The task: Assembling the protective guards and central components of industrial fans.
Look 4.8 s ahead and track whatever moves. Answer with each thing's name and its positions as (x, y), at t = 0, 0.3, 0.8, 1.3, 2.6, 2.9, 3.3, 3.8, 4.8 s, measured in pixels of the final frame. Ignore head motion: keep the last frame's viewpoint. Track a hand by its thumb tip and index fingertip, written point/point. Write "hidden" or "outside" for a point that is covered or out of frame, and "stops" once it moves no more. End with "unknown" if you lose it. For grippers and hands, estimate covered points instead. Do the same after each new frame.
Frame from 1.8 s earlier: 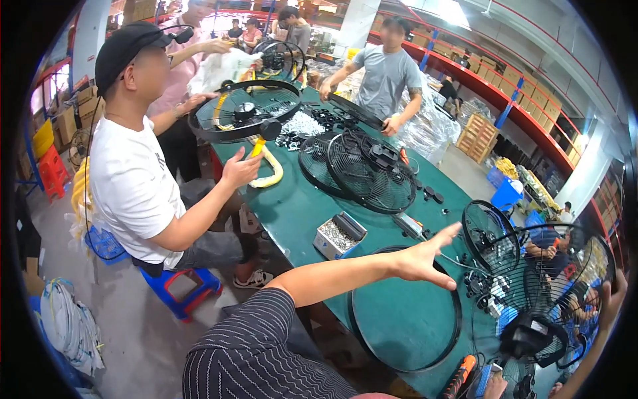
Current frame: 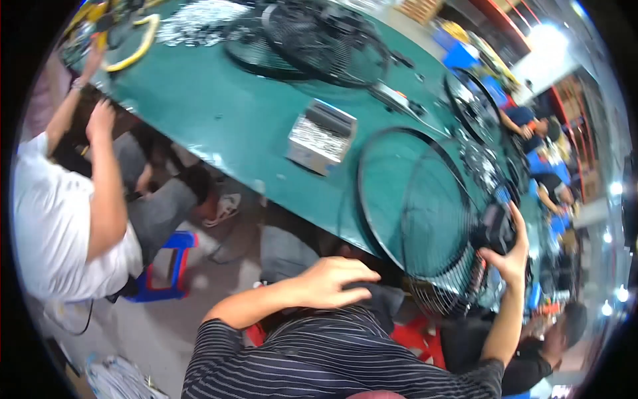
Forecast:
black wire fan guard with motor housing: (461, 229) (430, 211) (410, 195) (409, 195) (410, 200) (411, 201) (444, 212) (448, 219) (445, 217)
black fan rim ring: (415, 202) (415, 202) (415, 202) (415, 202) (410, 202) (410, 202) (423, 212) (415, 217) (418, 216)
left hand: (365, 298)/(376, 279) (366, 222)/(359, 186) (357, 210)/(359, 180) (356, 211)/(358, 179) (375, 167)/(358, 144) (372, 161)/(357, 139) (340, 145)/(333, 127) (321, 136)/(314, 117) (312, 138)/(311, 118)
right hand: (481, 254)/(512, 206) (461, 229)/(473, 182) (445, 219)/(449, 174) (443, 220)/(450, 176) (472, 238)/(472, 227) (472, 239)/(471, 228) (477, 254)/(471, 240) (468, 281)/(463, 256) (468, 281)/(461, 258)

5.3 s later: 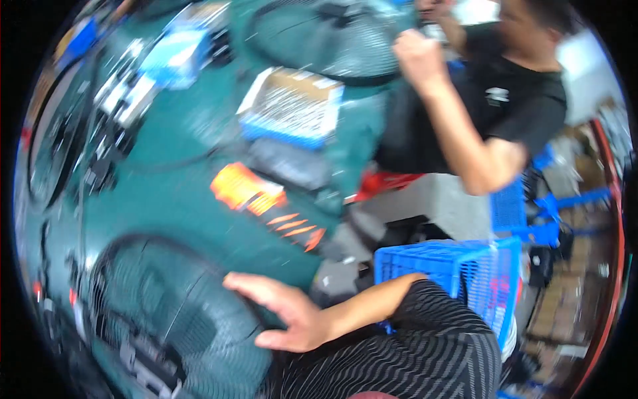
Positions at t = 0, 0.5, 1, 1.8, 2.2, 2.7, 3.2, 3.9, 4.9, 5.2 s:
black wire fan guard with motor housing: (174, 324) (175, 313) (179, 329) (192, 341) (179, 331) stops
black fan rim ring: (177, 324) (177, 312) (182, 326) (192, 337) (182, 327) (180, 330) stops
orange and black electric screwdriver: (271, 207) (271, 207) (271, 207) (271, 207) (271, 207) (271, 207) (274, 211) (277, 205) (306, 321) (451, 362)
left hand: (161, 390)/(141, 386) (152, 366)/(131, 359) outside/(146, 394) unknown
right hand: (258, 339)/(236, 281) (244, 370)/(221, 295) (252, 374)/(229, 295) (243, 365)/(228, 294) (249, 370)/(232, 293) (250, 371)/(233, 298) (259, 259)/(264, 222) (286, 256)/(275, 186) (290, 385)/(229, 332) outside/(366, 397)

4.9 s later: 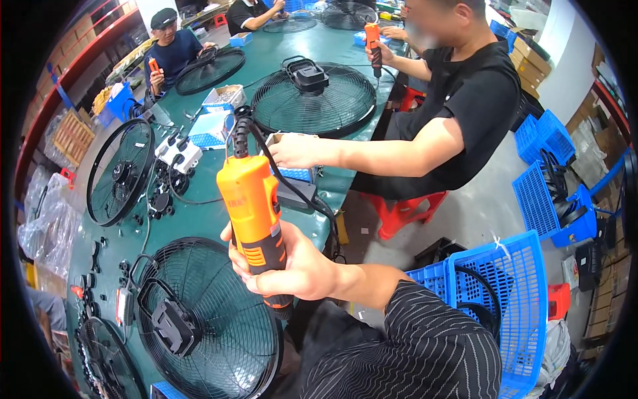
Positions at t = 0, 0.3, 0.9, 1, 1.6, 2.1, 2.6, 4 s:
black wire fan guard with motor housing: (207, 319) (207, 319) (207, 319) (207, 319) (207, 319) (207, 319) (217, 316) (229, 320)
black fan rim ring: (210, 319) (210, 319) (210, 319) (210, 319) (210, 319) (210, 319) (221, 317) (232, 320)
orange and black electric screwdriver: (257, 227) (308, 209) (309, 239) (309, 238) (312, 223) (264, 195) (236, 211) (203, 200)
small silver screw: hidden hidden (238, 307) (238, 305) (239, 290) (236, 254) (237, 264) (207, 284)
left hand: outside (178, 380)/(175, 381) (226, 306)/(236, 308) (225, 304)/(237, 309) (236, 293)/(247, 291) (228, 258)/(228, 250) (227, 257)/(235, 246) (241, 262)/(248, 254)
right hand: (250, 285)/(224, 231) (266, 267)/(238, 193) (298, 236)/(270, 176) (294, 235)/(273, 175) (294, 214)/(275, 170) (238, 178)/(218, 177) (213, 217)/(197, 207) (198, 258)/(162, 230)

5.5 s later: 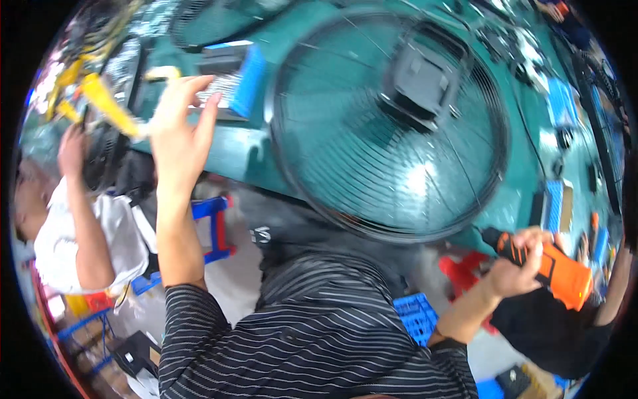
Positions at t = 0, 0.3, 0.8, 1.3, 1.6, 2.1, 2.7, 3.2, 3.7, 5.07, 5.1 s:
black wire fan guard with motor housing: (391, 125) (391, 125) (391, 125) (391, 125) (391, 125) (391, 125) (391, 125) (398, 130) (385, 141) (397, 154) (397, 154)
black fan rim ring: (389, 128) (389, 128) (389, 128) (389, 128) (389, 128) (389, 128) (389, 128) (396, 133) (383, 147) (396, 158) (396, 158)
orange and black electric screwdriver: (538, 261) (538, 259) (539, 262) (530, 337) (526, 342) (504, 346) (507, 320) (516, 223) (494, 229) (507, 307) (504, 306)
small silver screw: hidden hidden hidden (427, 256) (398, 259) (388, 292) (414, 257) (420, 267) (424, 276) (408, 266) (407, 266)
left hand: (224, 102)/(212, 76) (227, 98)/(223, 87) (220, 79)/(217, 72) (419, 266)/(421, 263) (410, 265)/(408, 261) (408, 286)/(409, 287) (433, 253)/(442, 244) (257, 152)/(261, 143) (238, 101)/(248, 90) (386, 260)/(398, 252) (389, 262)/(402, 255)
right hand: (537, 243)/(556, 229) (536, 240)/(551, 230) (540, 245)/(555, 231) (551, 368)/(578, 333) (534, 370)/(567, 330) (519, 377)/(553, 342) (506, 360)/(548, 328) (508, 212)/(511, 199) (469, 230)/(477, 211) (542, 341)/(570, 294) (538, 342)/(568, 293)

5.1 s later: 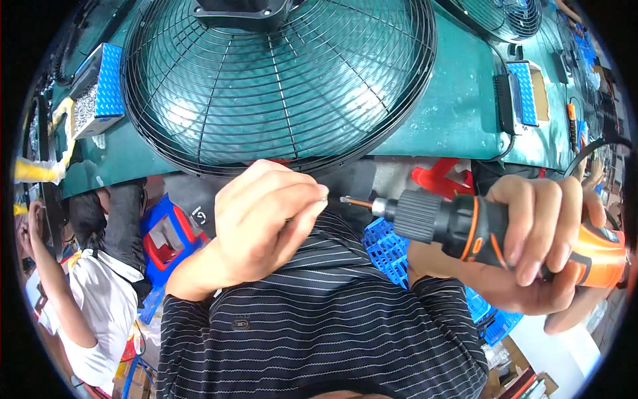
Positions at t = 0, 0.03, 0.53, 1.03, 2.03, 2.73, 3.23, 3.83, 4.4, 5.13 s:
black wire fan guard with motor housing: (277, 65) (277, 65) (277, 65) (277, 65) (269, 76) (267, 84) (266, 75) (300, 69) (285, 37) (285, 37)
black fan rim ring: (277, 70) (277, 70) (277, 70) (277, 70) (270, 82) (268, 88) (264, 80) (297, 74) (283, 42) (283, 42)
orange and black electric screwdriver: (503, 236) (499, 237) (498, 238) (500, 239) (423, 162) (410, 230) (532, 167) (538, 155) (525, 170) (530, 156)
small silver screw: (344, 199) (341, 201) (339, 198) (347, 198) (340, 163) (336, 167) (336, 167) hidden hidden hidden
left hand: (311, 201)/(314, 189) (317, 201)/(321, 190) (316, 198)/(327, 185) (326, 206)/(337, 187) (294, 184)/(290, 116) (294, 186)/(295, 120) (208, 183)/(206, 113) (327, 198)/(334, 131) (101, 96)/(101, 92) (104, 89)/(105, 86)
right hand: (566, 290)/(597, 212) (561, 294)/(596, 212) (555, 294)/(587, 215) (536, 306)/(588, 218) (450, 212)/(451, 11) (395, 277)/(439, 213) (560, 195)/(586, 124) (532, 129)/(548, 111) (504, 129)/(536, 120) (518, 126)/(541, 111)

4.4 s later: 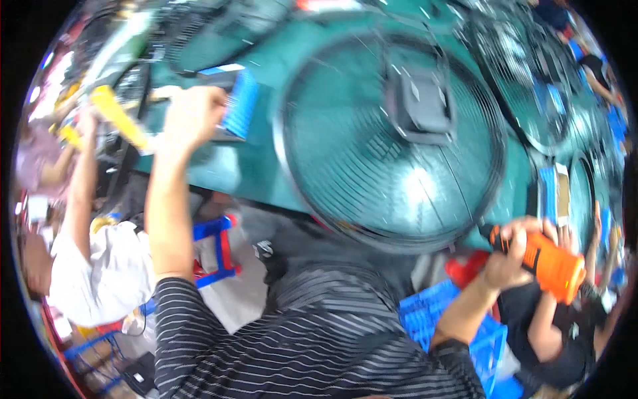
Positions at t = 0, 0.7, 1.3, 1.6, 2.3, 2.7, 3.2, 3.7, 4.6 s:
black wire fan guard with motor housing: (392, 138) (392, 138) (392, 138) (392, 138) (392, 138) (392, 138) (392, 138) (392, 138) (381, 176)
black fan rim ring: (390, 142) (390, 142) (390, 142) (390, 142) (390, 142) (390, 142) (390, 142) (390, 142) (378, 178)
orange and black electric screwdriver: (533, 255) (539, 245) (536, 293) (527, 310) (510, 305) (498, 312) (494, 313) (476, 297) (443, 281)
small silver screw: hidden hidden hidden (347, 214) (393, 273) (385, 292) (403, 280) (410, 242) (386, 236)
left hand: (221, 108)/(220, 105) (225, 104)/(225, 102) (232, 116)/(236, 105) (331, 217)/(341, 207) (379, 275)/(395, 270) (370, 291)/(385, 288) (386, 288)/(403, 274) (397, 254)/(405, 220) (357, 245)/(358, 186)
right hand: (521, 226)/(546, 218) (532, 223)/(552, 210) (542, 291)/(569, 272) (539, 321)/(575, 287) (530, 317)/(556, 273) (529, 338)/(562, 283) (504, 342)/(541, 297) (465, 335)/(514, 294) (421, 322)/(473, 276)

